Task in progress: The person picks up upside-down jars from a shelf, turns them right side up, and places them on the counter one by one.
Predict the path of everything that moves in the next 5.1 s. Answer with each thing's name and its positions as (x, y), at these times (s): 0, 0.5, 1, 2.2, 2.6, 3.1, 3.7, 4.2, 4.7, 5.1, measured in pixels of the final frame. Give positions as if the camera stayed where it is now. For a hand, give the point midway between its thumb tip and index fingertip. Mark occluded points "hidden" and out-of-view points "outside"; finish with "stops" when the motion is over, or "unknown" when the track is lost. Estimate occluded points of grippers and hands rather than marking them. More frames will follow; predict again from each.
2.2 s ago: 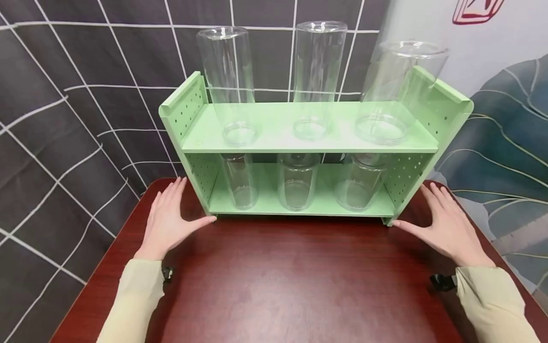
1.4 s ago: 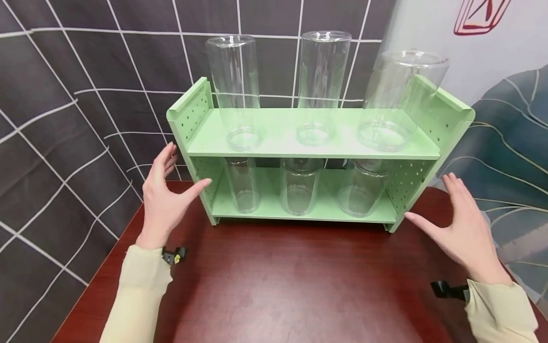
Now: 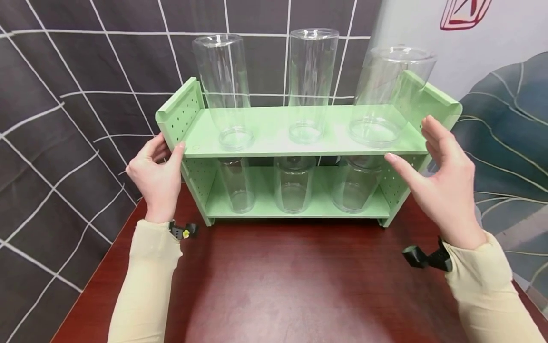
wide clear plastic jar: (390, 97) (390, 97) (389, 96) (395, 99) (404, 103) (410, 114) (371, 149) (345, 176) (318, 206) (309, 220)
left hand: (176, 135) (177, 134) (177, 137) (176, 137) (177, 136) (176, 137) (177, 137) (176, 137) (169, 136) (208, 168)
right hand: (413, 138) (398, 113) (393, 113) (394, 122) (401, 128) (403, 141) (375, 176) (355, 198) (340, 213) (332, 222)

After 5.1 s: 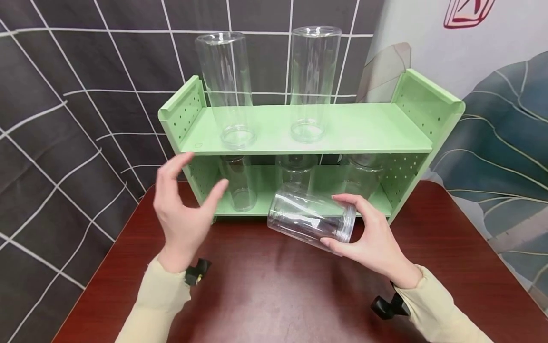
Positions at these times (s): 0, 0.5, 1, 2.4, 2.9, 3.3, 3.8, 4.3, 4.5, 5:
wide clear plastic jar: (311, 218) (300, 232) (302, 242) (233, 230) (193, 224) (165, 215) (156, 206) (161, 195) (162, 192) (165, 190)
left hand: (211, 166) (292, 236) (298, 246) (234, 238) (195, 232) (167, 225) (156, 212) (159, 198) (160, 195) (164, 194)
right hand: (333, 221) (320, 229) (308, 236) (439, 162) (443, 143) (439, 138) (443, 136) stops

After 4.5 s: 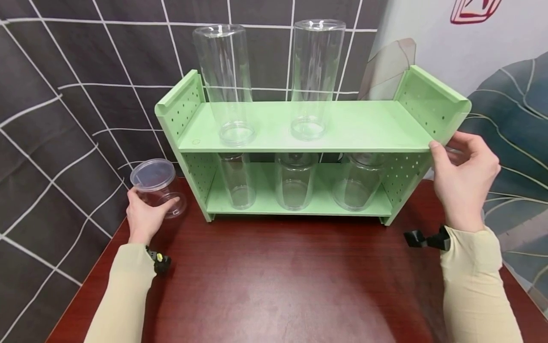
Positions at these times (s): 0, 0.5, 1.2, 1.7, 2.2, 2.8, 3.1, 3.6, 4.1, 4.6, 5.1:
left hand: (158, 192) (161, 190) (143, 174) (167, 177) (203, 181) (260, 168) (291, 147) (304, 107) (306, 105) (310, 110) (309, 111)

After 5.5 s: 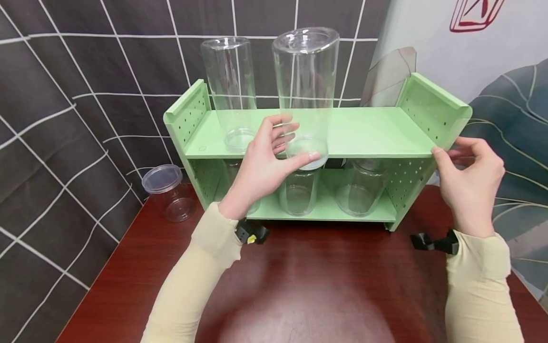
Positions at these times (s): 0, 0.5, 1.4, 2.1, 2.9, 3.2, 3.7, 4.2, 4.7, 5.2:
tall clear plastic jar: (306, 97) (310, 137) (300, 207) (312, 237) (310, 250) (316, 247) (329, 240) (348, 233) (401, 216) (471, 198)
left hand: (308, 135) (311, 171) (295, 228) (296, 244) (309, 245) (293, 226) (210, 179) (181, 151) (185, 141) (184, 139)
right hand: (450, 142) (449, 142) (451, 142) (446, 151) (321, 255) (327, 250) (339, 248) (357, 240) (406, 225) (474, 206)

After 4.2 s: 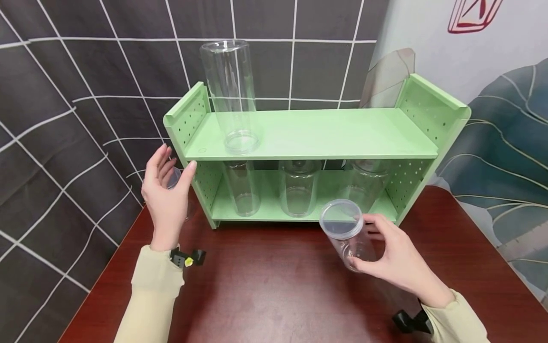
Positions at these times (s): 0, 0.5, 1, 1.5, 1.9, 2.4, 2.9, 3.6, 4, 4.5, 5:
tall clear plastic jar: (348, 234) (401, 217) (470, 199) (455, 184) (441, 186) stops
left hand: (181, 154) (184, 143) stops
right hand: (358, 241) (407, 226) (475, 206) (460, 190) (447, 187) (450, 188) (480, 177) (441, 155) (377, 147) (317, 124) (272, 113)

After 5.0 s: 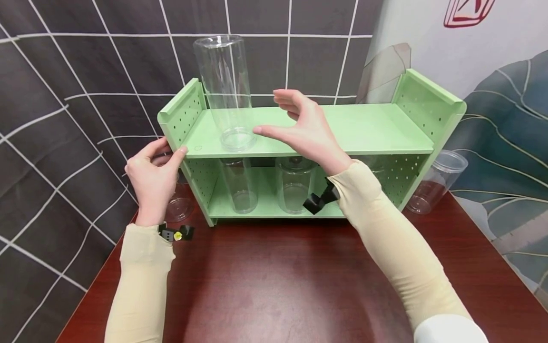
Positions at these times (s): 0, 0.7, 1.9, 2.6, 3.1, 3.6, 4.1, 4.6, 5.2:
tall clear plastic jar: (228, 92) (228, 92) (253, 80) (303, 83) (320, 125) (328, 164) (325, 196) (318, 215) (307, 224)
left hand: (180, 139) (180, 141) (181, 141) (180, 142) (180, 141) (180, 141) (180, 141) (171, 146) (276, 207)
right hand: (268, 110) (239, 120) (258, 115) (301, 123) (318, 161) (329, 195) (331, 216) (332, 231) (327, 234)

